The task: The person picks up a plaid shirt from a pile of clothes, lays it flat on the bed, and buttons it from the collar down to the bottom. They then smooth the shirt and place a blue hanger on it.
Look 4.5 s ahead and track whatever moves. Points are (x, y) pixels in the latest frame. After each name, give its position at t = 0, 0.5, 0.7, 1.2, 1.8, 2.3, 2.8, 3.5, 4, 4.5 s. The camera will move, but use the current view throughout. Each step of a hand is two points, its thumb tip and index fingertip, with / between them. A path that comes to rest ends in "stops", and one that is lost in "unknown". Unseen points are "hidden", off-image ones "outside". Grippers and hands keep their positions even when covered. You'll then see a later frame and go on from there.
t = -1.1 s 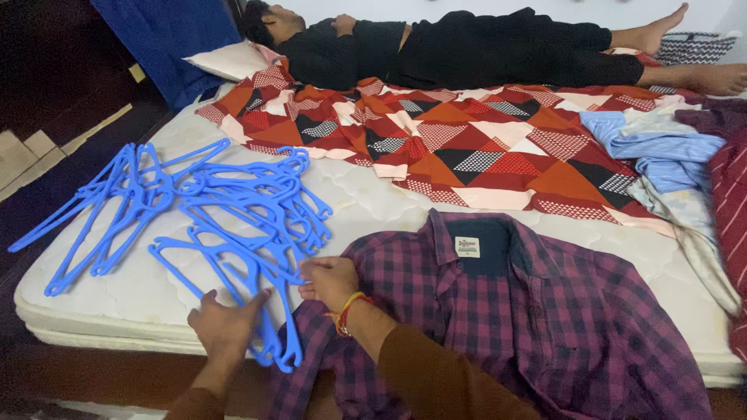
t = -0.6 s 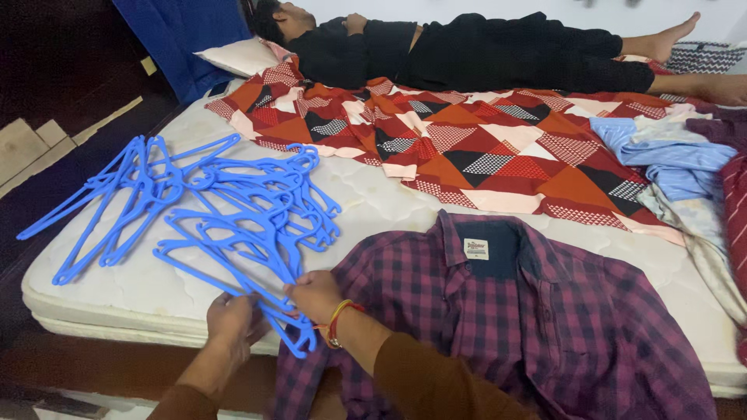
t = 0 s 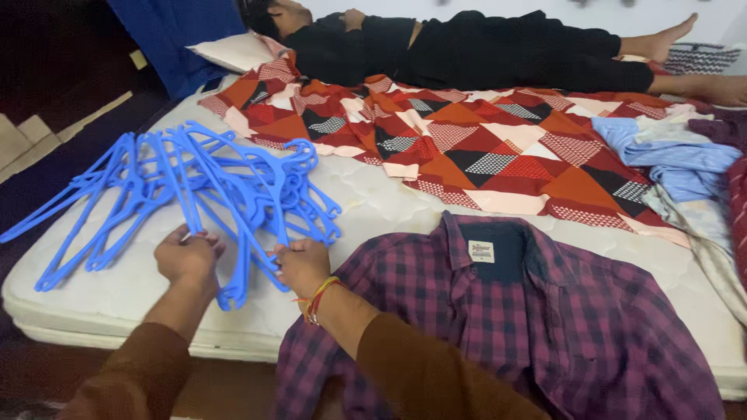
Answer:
blue plastic hanger: (251, 204) (269, 198) (275, 208) (311, 198) (311, 204) (366, 224) (415, 264) (385, 272) (408, 269) (430, 268)
blue plastic hanger: (204, 216) (196, 214) (194, 228) (186, 257) (190, 261) (195, 267) (195, 267) (195, 267) (195, 267) hidden
purple plaid shirt: (508, 321) (508, 321) (508, 321) (508, 321) (508, 321) (508, 321) (508, 321) (508, 321) (501, 334) (523, 325)
left hand: (203, 237)/(192, 226) (176, 219)/(177, 219) (168, 221)/(178, 232) (216, 281)/(183, 281) (216, 289)/(170, 289) (252, 268)/(227, 269) (374, 284)/(372, 282) (384, 296)/(388, 294) (412, 289)/(417, 288) (439, 289)/(444, 285)
right hand: (277, 247)/(277, 253) (305, 248)/(306, 251) (313, 254)/(312, 257) (351, 253)/(346, 257) (369, 262)/(365, 264) (439, 285)/(430, 282) (545, 295)/(521, 295) (527, 323)/(545, 308) (553, 297)/(577, 278) (575, 295)/(613, 267)

